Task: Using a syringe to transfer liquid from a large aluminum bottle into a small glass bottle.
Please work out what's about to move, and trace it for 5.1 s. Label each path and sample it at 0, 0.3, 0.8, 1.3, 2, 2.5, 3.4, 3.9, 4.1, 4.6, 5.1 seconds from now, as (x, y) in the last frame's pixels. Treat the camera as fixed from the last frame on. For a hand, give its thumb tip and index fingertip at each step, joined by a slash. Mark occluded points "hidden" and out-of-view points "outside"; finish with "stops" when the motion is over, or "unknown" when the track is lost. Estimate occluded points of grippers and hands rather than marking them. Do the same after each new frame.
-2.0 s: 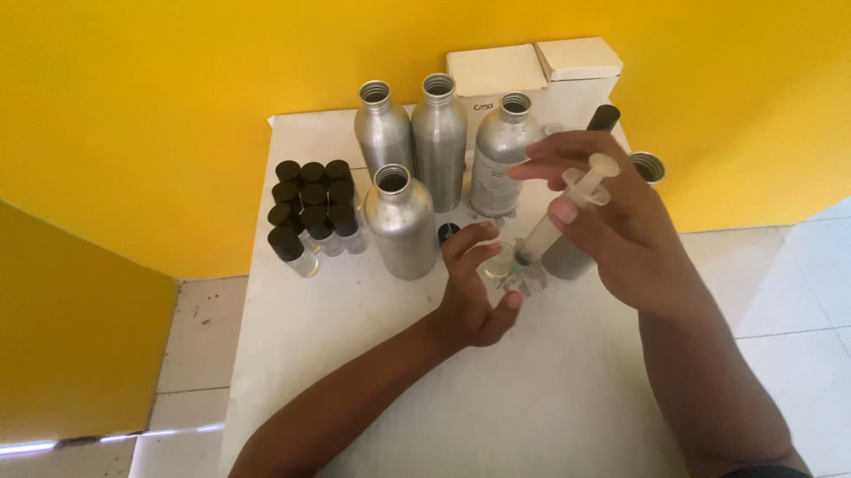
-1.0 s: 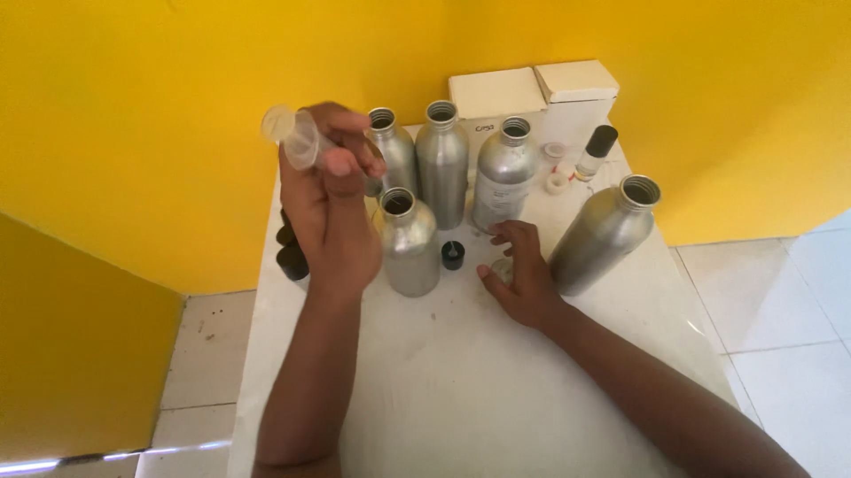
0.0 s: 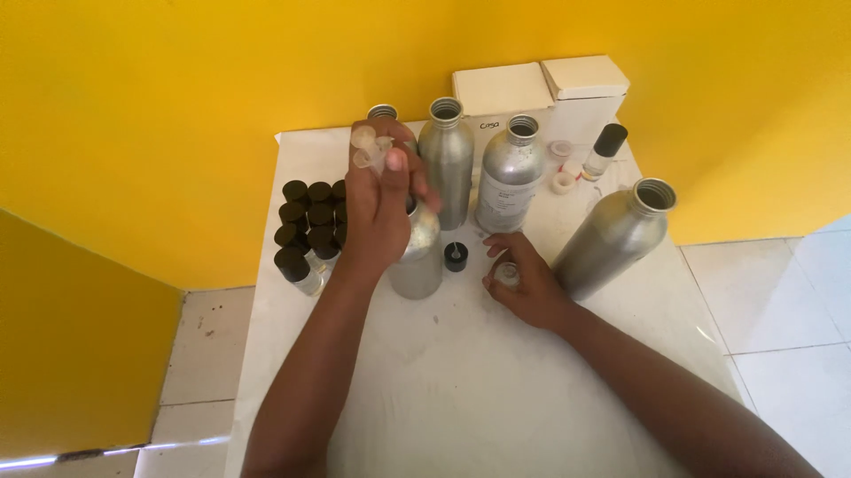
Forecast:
clear plastic syringe: (376, 157) (385, 161) (388, 159) (389, 154) (388, 170) (403, 173) (390, 161) (394, 182) (396, 183) (395, 172) (386, 160)
left hand: (388, 147)/(406, 137) (404, 146)/(412, 139) (404, 148)/(414, 142) (410, 141)/(412, 138) (376, 139)/(403, 142) (396, 138)/(427, 159) (380, 132)/(414, 150) (389, 154)/(417, 172) (396, 156)/(421, 170) (393, 149)/(421, 176) (370, 131)/(409, 142)
right hand: (486, 279)/(487, 241) (488, 279)/(487, 242) (488, 278)/(486, 243) (488, 277)/(487, 244) (488, 286)/(485, 243) (488, 273)/(486, 259) (484, 285)/(473, 256) (492, 285)/(489, 257) stops

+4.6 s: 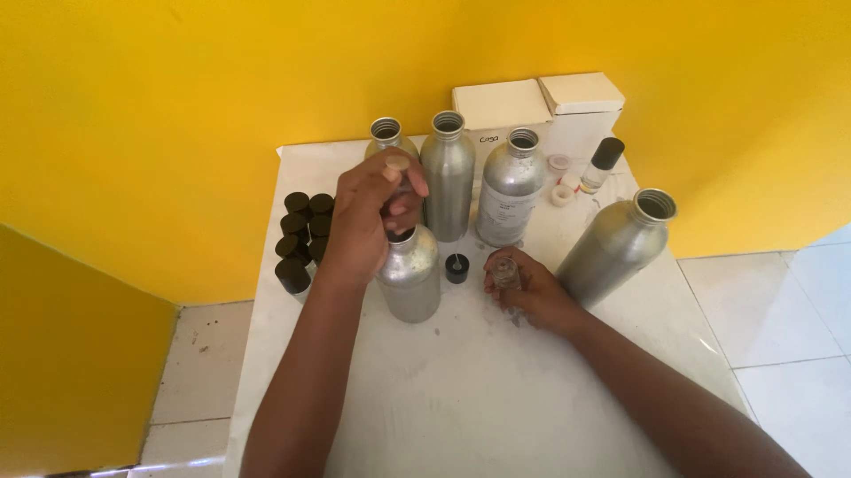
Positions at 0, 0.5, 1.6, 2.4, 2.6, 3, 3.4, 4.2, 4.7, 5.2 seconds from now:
clear plastic syringe: (398, 186) (389, 174) (381, 175) (324, 218) (324, 223) (322, 393) (397, 263) (419, 252) (433, 251) (433, 249)
small clear glass bottle, uncapped: (505, 275) (504, 277) (502, 273) (503, 275) (506, 278) (496, 279) (499, 290) (501, 299) (493, 310) (494, 314)
left hand: (396, 163)/(423, 189) (373, 146)/(412, 156) (361, 147)/(403, 129) (252, 213)/(332, 163) (256, 212)/(335, 178) (378, 381)/(376, 378) (351, 236)/(421, 274) (380, 217)/(438, 260) (393, 212)/(453, 260) (402, 204)/(451, 260)
right hand: (498, 299)/(487, 270) (496, 296)/(486, 269) (494, 295)/(484, 268) (495, 297)/(483, 270) (497, 297)/(486, 270) (486, 300)/(480, 270) (481, 310)/(487, 273) (483, 318)/(488, 279) (477, 327)/(482, 290) (478, 329)/(481, 296)

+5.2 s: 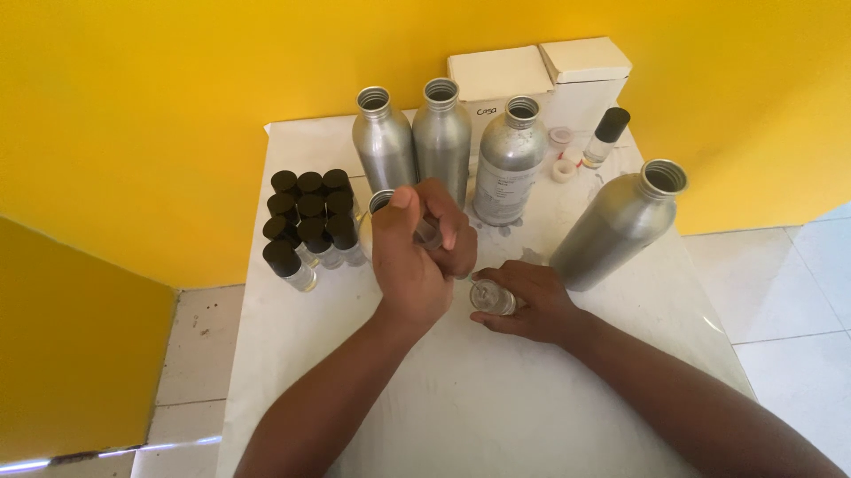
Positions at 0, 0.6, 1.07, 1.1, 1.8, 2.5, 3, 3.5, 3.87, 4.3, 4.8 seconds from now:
clear plastic syringe: (425, 231) (431, 226) (415, 228) (412, 230) (408, 217) (249, 209) (374, 170) (380, 165) (383, 152) (370, 151) (364, 145)
small clear glass bottle, uncapped: (492, 297) (492, 298) (493, 296) (494, 296) (495, 290) (497, 260) stops
left hand: (391, 183)/(445, 242) (404, 180)/(446, 234) (381, 183)/(434, 233) (374, 184)/(429, 233) (362, 181)/(429, 214) (180, 230)/(211, 178) (358, 132)/(368, 125) (372, 130)/(395, 141) (371, 125)/(405, 129) (350, 120)/(390, 119) (339, 118)/(380, 113)
right hand: (475, 313)/(479, 279) (476, 314)/(480, 278) (479, 314)/(480, 279) (479, 313)/(481, 278) (478, 308)/(481, 268) (484, 276)/(485, 247) stops

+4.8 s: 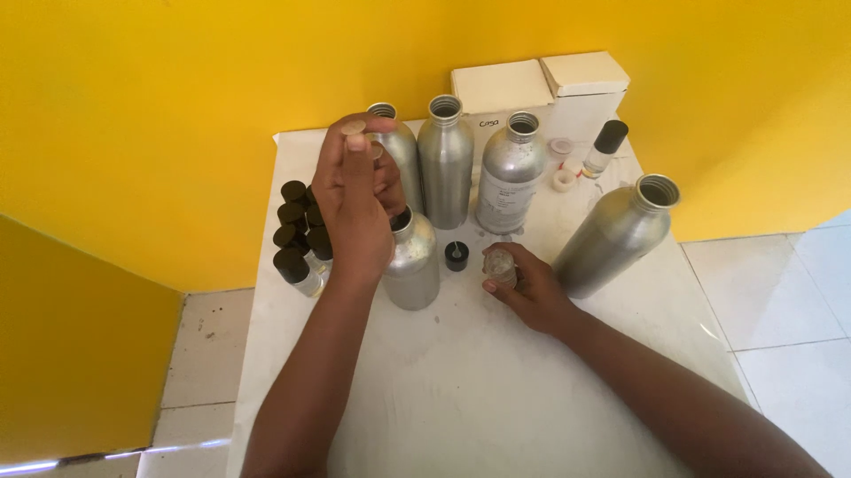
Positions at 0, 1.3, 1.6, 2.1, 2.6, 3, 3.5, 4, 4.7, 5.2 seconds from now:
clear plastic syringe: (372, 155) (373, 162) (374, 163) (319, 187) (290, 212) (267, 371) (410, 248) (419, 239) (422, 237) (434, 239)
small clear glass bottle, uncapped: (500, 267) (498, 261) (498, 261) (499, 263) (498, 261) (496, 272) (500, 280) (501, 280) (499, 283) (496, 287)
left hand: (350, 131)/(388, 125) (348, 138)/(388, 131) (348, 136)/(389, 137) (256, 179)/(332, 155) (217, 201)/(300, 191) (210, 436)/(339, 363) (371, 217)/(435, 265) (383, 206)/(443, 252) (382, 201)/(442, 249) (407, 201)/(455, 246)
right hand: (489, 281)/(488, 253) (483, 271)/(485, 249) (484, 271)/(486, 250) (484, 274)/(488, 250) (485, 275)/(486, 252) (483, 295)/(482, 257) (480, 298)/(483, 261) (481, 297)/(485, 260) (481, 302)/(484, 264) (481, 304)/(481, 267)

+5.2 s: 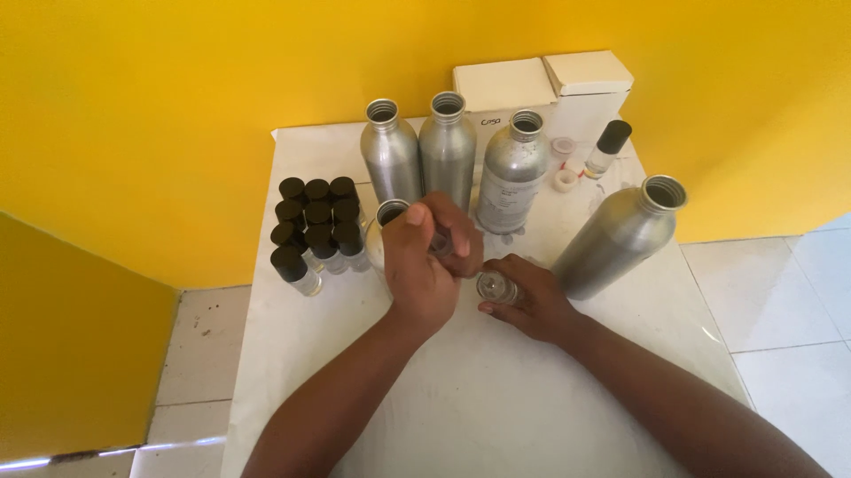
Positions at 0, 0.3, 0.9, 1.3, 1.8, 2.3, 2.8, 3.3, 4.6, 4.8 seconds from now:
clear plastic syringe: (437, 242) (435, 239) (429, 241) (435, 238) (322, 241) (326, 187) (376, 160) stops
small clear glass bottle, uncapped: (496, 288) (496, 289) (497, 288) (496, 288) (499, 276) (499, 272) (497, 275) (497, 276) (500, 262) (488, 278)
left hand: (411, 202)/(459, 249) (411, 200)/(455, 248) (401, 201)/(446, 245) (402, 203)/(453, 236) (333, 246)/(316, 219) (300, 177)/(318, 154) (356, 132)/(385, 138) (356, 139)/(390, 127) (351, 143)/(384, 113) (355, 142)/(389, 114)
right hand: (481, 305)/(481, 268) (481, 306)/(481, 269) (481, 304)/(481, 268) (480, 305)/(480, 269) (485, 296)/(483, 260) (486, 292)/(483, 259) (483, 289)/(482, 259) (483, 289)/(482, 260) (488, 270)/(486, 249) (477, 297)/(478, 262)

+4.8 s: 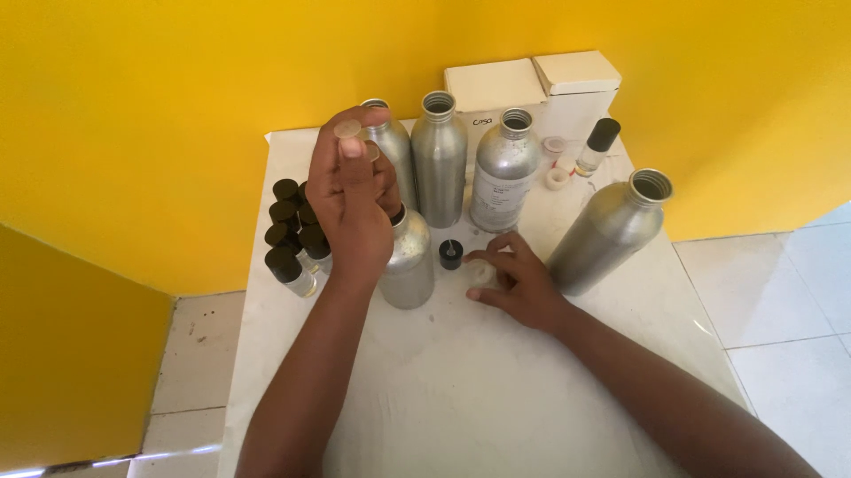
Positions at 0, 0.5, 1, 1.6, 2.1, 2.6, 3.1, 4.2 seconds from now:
small clear glass bottle, uncapped: (481, 274) (487, 267) (485, 266) (485, 266) (485, 266) (485, 266) (479, 268) (491, 252)
left hand: (344, 137)/(377, 111) (339, 139)/(373, 123) (361, 141)/(386, 142) (361, 141)/(384, 144) (360, 138)/(383, 143) (346, 138)/(401, 162) (356, 133)/(407, 167) (350, 133)/(401, 163)
right hand: (471, 292)/(471, 258) (477, 284)/(480, 239) (639, 198)/(678, 124) (687, 105)/(687, 44) (674, 93)/(682, 35) unknown

